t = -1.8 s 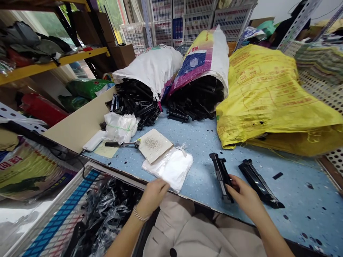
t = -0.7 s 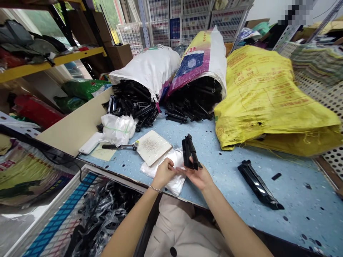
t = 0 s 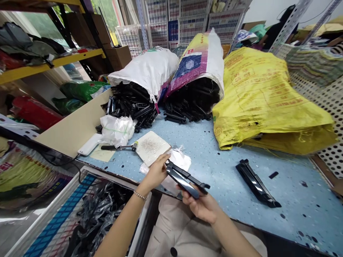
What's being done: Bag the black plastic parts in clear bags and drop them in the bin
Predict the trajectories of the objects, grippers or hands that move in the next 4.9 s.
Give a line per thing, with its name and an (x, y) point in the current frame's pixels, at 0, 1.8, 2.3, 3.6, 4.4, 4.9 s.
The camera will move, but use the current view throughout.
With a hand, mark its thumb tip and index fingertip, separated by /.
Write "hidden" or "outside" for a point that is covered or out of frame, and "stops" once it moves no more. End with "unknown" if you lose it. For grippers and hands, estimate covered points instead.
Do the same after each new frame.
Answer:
pair of black plastic parts: (257, 183) (233, 180) (228, 180) (163, 204) hidden hidden
clear plastic bag: hidden hidden (175, 173) (161, 192) hidden hidden
right hand: (194, 184)/(184, 185) (236, 184)/(230, 180) (231, 186)/(226, 187) (179, 215)/(173, 205) (211, 172)/(208, 170) (208, 106)/(207, 100)

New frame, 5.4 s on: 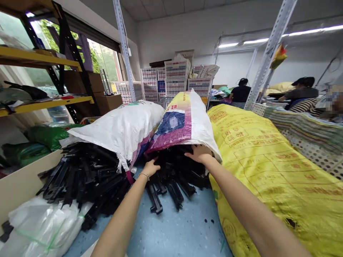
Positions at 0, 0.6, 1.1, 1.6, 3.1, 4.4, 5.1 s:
white and purple woven sack: (183, 127) (181, 127) (186, 123) (202, 134) (188, 148) stops
left hand: (160, 167)/(157, 159) (153, 174)/(149, 168) (157, 138)/(155, 138) (157, 158)/(159, 162) unknown
right hand: (185, 153)/(192, 147) (201, 170)/(204, 164) (233, 179)/(230, 171) (238, 177)/(237, 172) unknown

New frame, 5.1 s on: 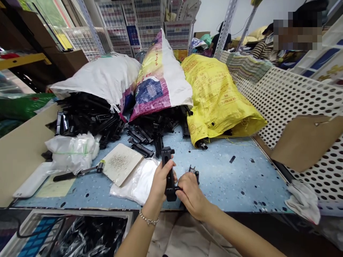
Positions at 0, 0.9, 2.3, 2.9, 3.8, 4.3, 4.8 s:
pair of black plastic parts: (169, 173) hidden (216, 179) stops
pair of black plastic parts: hidden (170, 166) hidden (195, 180) stops
pair of black plastic parts: hidden hidden (158, 159) (160, 172) (178, 181) stops
pair of black plastic parts: hidden hidden hidden hidden (171, 173) (175, 190) (177, 183)
left hand: (171, 161)/(169, 158) (176, 162)/(167, 151) (163, 161)/(158, 155) (166, 162)/(167, 160) (160, 171)/(168, 157) (180, 176)/(179, 174) unknown
right hand: (179, 195)/(178, 195) (181, 179)/(179, 176) (167, 173)/(167, 162) (171, 176)/(171, 179) (171, 172)/(165, 186) (180, 170)/(179, 169) (185, 187)/(184, 187)

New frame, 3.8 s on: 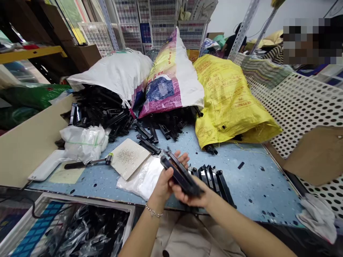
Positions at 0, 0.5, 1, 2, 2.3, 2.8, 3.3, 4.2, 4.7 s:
pair of black plastic parts: (194, 175) (194, 175) (194, 175) (194, 175) (194, 175) (194, 175) (194, 175) (194, 175) (174, 179)
pair of black plastic parts: (181, 173) (185, 190) (186, 183) (187, 171) (177, 165) (167, 157) (159, 192) (125, 238) hidden
clear plastic bag: hidden hidden hidden (157, 178) (156, 179) (150, 180) (149, 178) (120, 223) hidden
left hand: (171, 169)/(178, 157) (191, 177)/(188, 175) unknown
right hand: (180, 172)/(172, 185) (191, 170)/(190, 169) (192, 188)/(191, 188) (189, 190)/(186, 180) (179, 177)/(174, 176) (167, 164)/(165, 165) (172, 192)/(158, 209) (173, 216)/(160, 201) (188, 170)/(179, 167)

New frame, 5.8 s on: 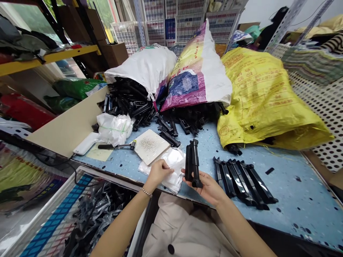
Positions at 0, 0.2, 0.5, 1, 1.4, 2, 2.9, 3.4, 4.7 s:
pair of black plastic parts: (249, 184) (249, 184) (249, 184) (249, 184) (249, 184) (249, 184) (249, 184) (249, 184) (212, 178)
pair of black plastic parts: (236, 180) (236, 180) (236, 180) (236, 180) (236, 180) (214, 182) (195, 161) (187, 179) hidden
pair of black plastic parts: (193, 163) (187, 163) (180, 159) (181, 181) (183, 170) hidden hidden hidden hidden
clear plastic bag: (173, 171) (171, 172) (169, 172) (168, 170) (181, 167) hidden hidden hidden hidden
left hand: (173, 169)/(168, 171) (174, 169)/(169, 172) (171, 168)/(166, 168) (161, 167)/(167, 159) (178, 201)/(196, 189) unknown
right hand: (192, 174)/(187, 172) (187, 173)/(182, 173) (181, 169)/(178, 171) (190, 190)/(180, 193) (180, 188)/(178, 183) (222, 184)/(217, 173) (193, 165)/(188, 165) (190, 183)/(185, 186) (217, 183)/(205, 180)

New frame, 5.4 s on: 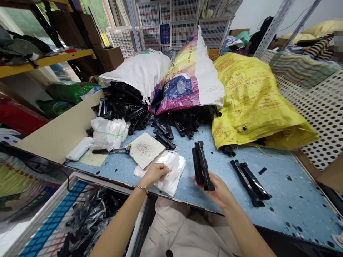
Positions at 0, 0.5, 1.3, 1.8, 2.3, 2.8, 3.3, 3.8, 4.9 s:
pair of black plastic parts: (251, 182) (251, 182) (251, 182) (251, 182) (229, 188) (214, 178) (185, 164) (180, 182) hidden
pair of black plastic parts: (202, 166) (185, 156) (180, 186) (143, 223) hidden hidden hidden hidden hidden
clear plastic bag: (170, 173) (170, 176) (167, 171) (141, 206) hidden hidden hidden hidden hidden
left hand: (172, 170)/(166, 175) (170, 173)/(168, 175) (156, 177)/(167, 160) (139, 243)/(154, 236) (146, 214)/(144, 220) (172, 172)/(168, 175) (159, 170)/(165, 170) (172, 201)/(187, 183) outside
right hand: (204, 172)/(199, 174) (185, 161)/(185, 162) (184, 191)/(178, 194) (196, 194)/(189, 184) (232, 190)/(232, 182) (215, 182)/(211, 178) (185, 168)/(183, 167) (183, 185)/(180, 187) (178, 203)/(173, 197)

